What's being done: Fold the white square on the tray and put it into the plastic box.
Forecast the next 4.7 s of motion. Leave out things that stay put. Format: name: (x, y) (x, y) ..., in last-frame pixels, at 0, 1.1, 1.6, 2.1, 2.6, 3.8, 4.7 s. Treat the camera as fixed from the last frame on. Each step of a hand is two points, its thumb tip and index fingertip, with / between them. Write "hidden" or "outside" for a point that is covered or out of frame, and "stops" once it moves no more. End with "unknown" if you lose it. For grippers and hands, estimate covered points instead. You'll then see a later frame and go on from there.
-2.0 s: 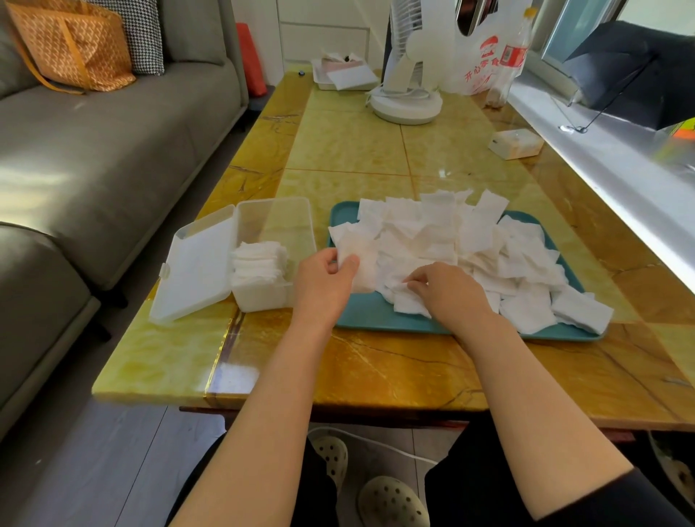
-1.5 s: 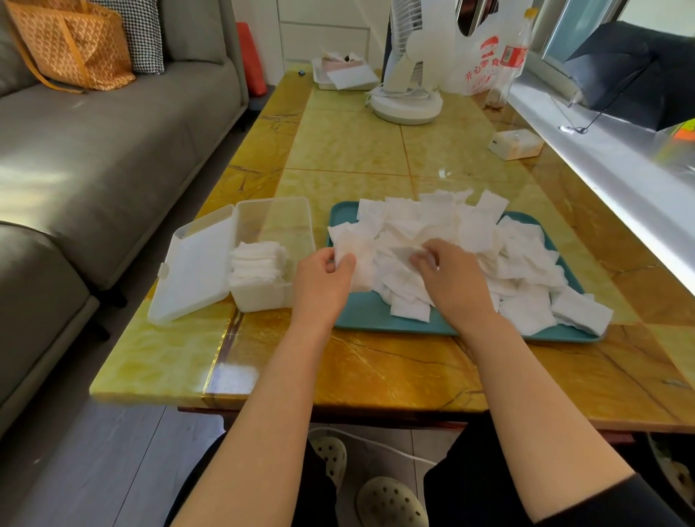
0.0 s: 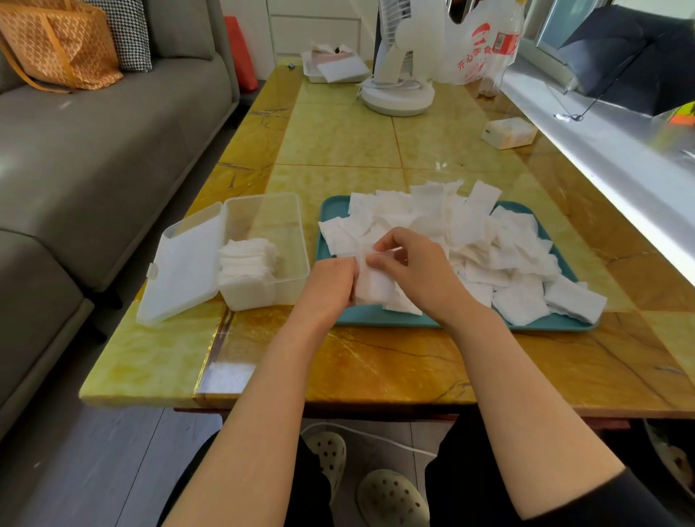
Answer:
stack of white cotton squares: (367, 283) (346, 273) (350, 269) (345, 270) (357, 269) (348, 264) (337, 260)
white cotton square: hidden hidden hidden hidden hidden (381, 285) (391, 274)
left hand: (352, 268)/(370, 275) (350, 260)/(356, 267) (351, 260)/(357, 264) (345, 258)/(348, 264) (370, 264)/(377, 272) (344, 256)/(354, 258) (331, 251)/(338, 250)
right hand: (367, 254)/(373, 253) (388, 280)/(392, 277) (374, 312)/(381, 274) (403, 264)/(407, 285) (373, 264)/(367, 265) (371, 298)/(373, 276) (404, 268)/(396, 265)

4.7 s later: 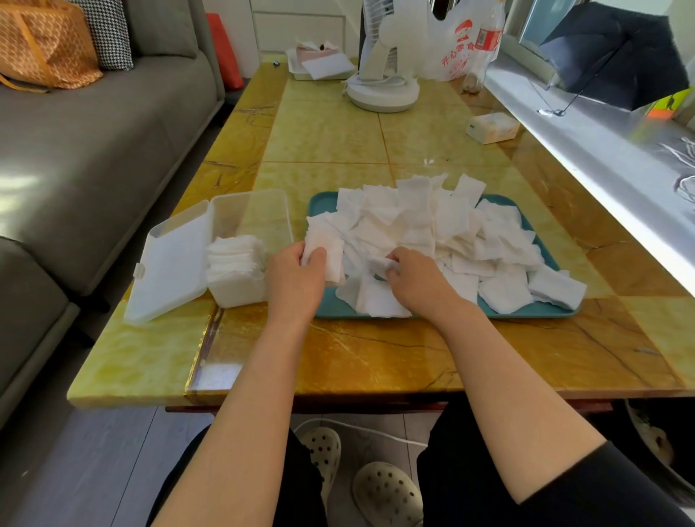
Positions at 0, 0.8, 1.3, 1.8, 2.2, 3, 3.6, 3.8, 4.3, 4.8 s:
stack of white cotton squares: (325, 254) (328, 252) (348, 261) (336, 254) (334, 256) (342, 257) (339, 249) (350, 255) (341, 250) (326, 248)
white cotton square: (379, 267) (355, 246) (355, 250) hidden hidden hidden hidden hidden hidden hidden
white cotton square: (381, 300) (381, 300) (381, 300) (381, 300) (378, 287) (371, 250) (360, 248) (358, 249) hidden hidden
white cotton square: hidden hidden hidden hidden hidden (376, 290) (376, 290) (376, 290) (375, 288) (385, 239)
left hand: (319, 246)/(326, 245) (334, 245)/(347, 249) (338, 231)/(358, 236) (332, 249)/(343, 250) (328, 248)/(340, 249) (336, 247)/(344, 244) (354, 240)/(364, 236) (346, 232)/(364, 234) (344, 246)/(345, 234) (328, 247)/(329, 234)
right hand: (391, 262)/(385, 259) (366, 232)/(357, 235) (360, 235)/(366, 246) (374, 298)/(401, 269) (393, 281)/(396, 262) (376, 239)/(379, 223) (364, 234)/(369, 234) (364, 234)/(371, 239) (369, 285)/(392, 265) (385, 245)/(397, 246)

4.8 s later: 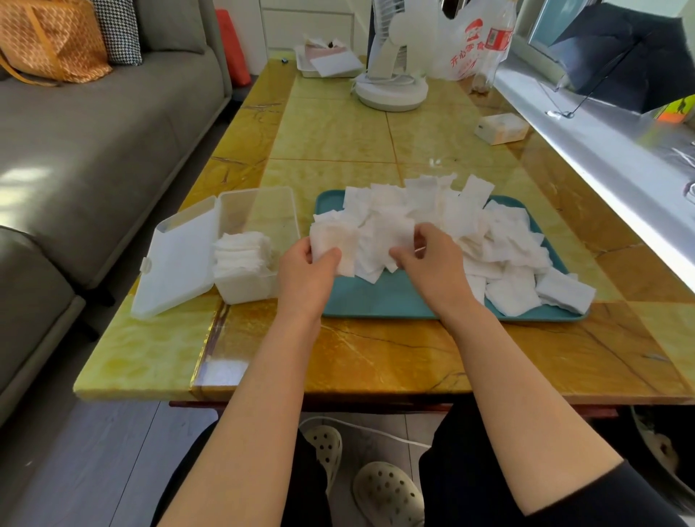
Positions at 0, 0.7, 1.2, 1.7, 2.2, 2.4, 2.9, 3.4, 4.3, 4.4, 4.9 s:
stack of white cotton squares: (333, 247) (346, 251) (334, 243) (336, 249) (345, 245) (349, 244) (354, 241) (346, 245) (241, 220) (253, 200) (237, 229)
white cotton square: (393, 238) (366, 231) (381, 206) (349, 231) (354, 239) (353, 242) (362, 236) hidden hidden hidden hidden
left hand: (336, 245)/(337, 233) (351, 239)/(359, 233) (335, 242)/(345, 236) (342, 238)/(346, 236) (354, 239)/(358, 234) (355, 242)/(357, 233) (355, 234)/(361, 232) (351, 241)/(355, 236) (241, 229)/(233, 214) (237, 244)/(227, 221) (245, 266)/(213, 239)
right hand: (392, 244)/(404, 245) (376, 228)/(379, 234) (390, 211)/(384, 212) (362, 229)/(363, 229) (354, 245)/(353, 239) (352, 246)/(347, 247) (363, 244)/(370, 241) (350, 252)/(363, 245) (242, 227)/(249, 221) (253, 199)/(263, 197) (249, 222)/(245, 226)

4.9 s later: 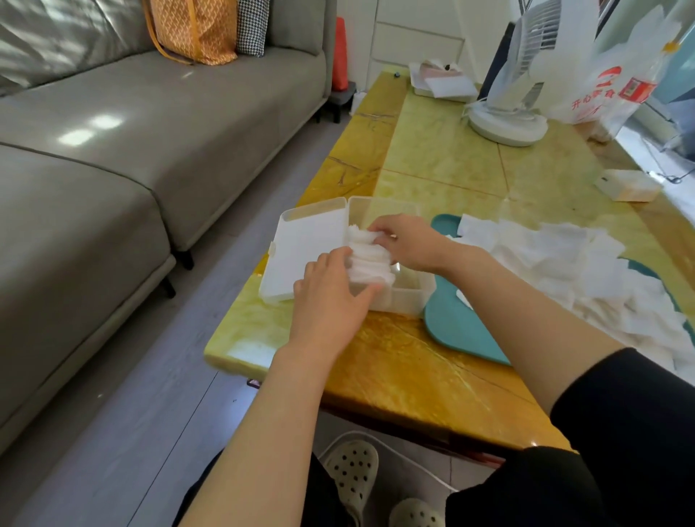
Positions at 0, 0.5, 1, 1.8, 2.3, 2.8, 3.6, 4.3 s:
white cotton square: hidden hidden hidden (496, 281) (508, 278) (500, 277) (527, 276) (520, 307)
left hand: (380, 276)/(349, 241) (376, 269)/(351, 234) (486, 320)/(484, 310) (489, 315)/(479, 302) (495, 293)/(475, 273) (495, 271)/(484, 253) (490, 280)/(506, 287) (508, 277)/(527, 295)
right hand: (379, 232)/(369, 233) (410, 214)/(401, 200) (486, 310)/(492, 283) (502, 295)/(513, 263) (519, 272)/(526, 274) (501, 283)/(516, 266) (576, 256)/(570, 259) (521, 288)/(528, 288)

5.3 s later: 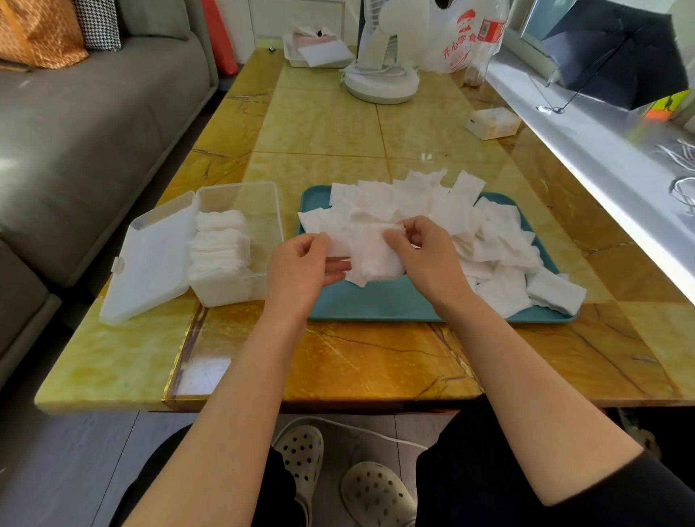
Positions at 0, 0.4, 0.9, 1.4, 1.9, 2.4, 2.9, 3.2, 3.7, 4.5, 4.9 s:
white cotton square: (366, 251) (375, 271) (364, 271) (364, 276) (345, 275) (297, 268) (312, 262) (322, 257) (327, 263) (333, 282) (330, 285)
left hand: (323, 232)/(341, 238) (357, 250)/(365, 256) (353, 251)/(357, 252) (353, 254)/(351, 257) (345, 245)/(332, 236) (276, 263)/(277, 256) (296, 250)/(290, 267) (301, 252)/(297, 258) (289, 242)/(292, 249) (321, 253)/(323, 258) (318, 251)/(323, 257)
right hand: (388, 227)/(389, 235) (380, 243)/(382, 249) (370, 245)/(362, 252) (366, 234)/(360, 258) (348, 256)/(340, 255) (290, 254)/(299, 265) (308, 245)/(321, 259) (328, 236)/(326, 229) (352, 232)/(345, 236) (332, 252)/(326, 262) (335, 250)/(326, 258)

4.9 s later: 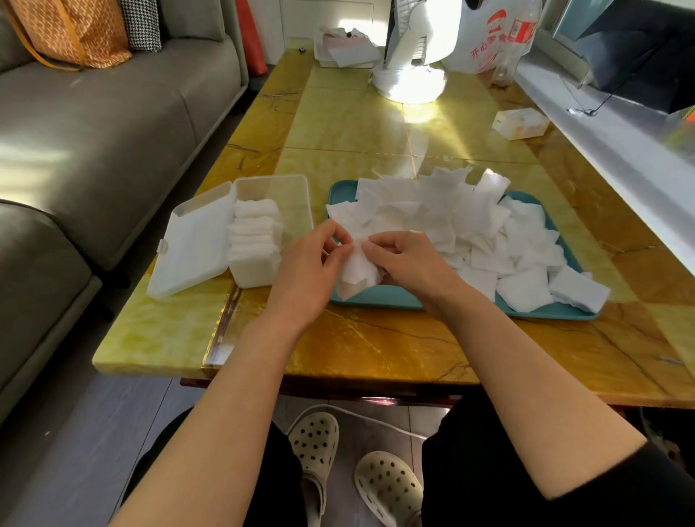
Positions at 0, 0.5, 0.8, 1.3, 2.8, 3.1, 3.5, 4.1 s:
white cotton square: (357, 271) (358, 274) (357, 254) (347, 254) (340, 255) (341, 250) (339, 248) (349, 240)
white cotton square: hidden hidden hidden hidden (396, 219) (410, 199) (367, 235) (366, 233)
left hand: (348, 238)/(352, 244) (346, 239)/(352, 243) (369, 243)/(361, 230) (350, 241)/(345, 235) (339, 244)/(336, 237) (340, 240)/(341, 238) (338, 234)/(348, 221) (348, 229)/(367, 227)
right hand: (363, 239)/(354, 246) (359, 250)/(350, 251) (370, 233)/(358, 239) (383, 239)/(376, 235) (413, 229)/(405, 215) (411, 200)/(411, 207) (368, 238)/(370, 232) (363, 231)/(365, 245)

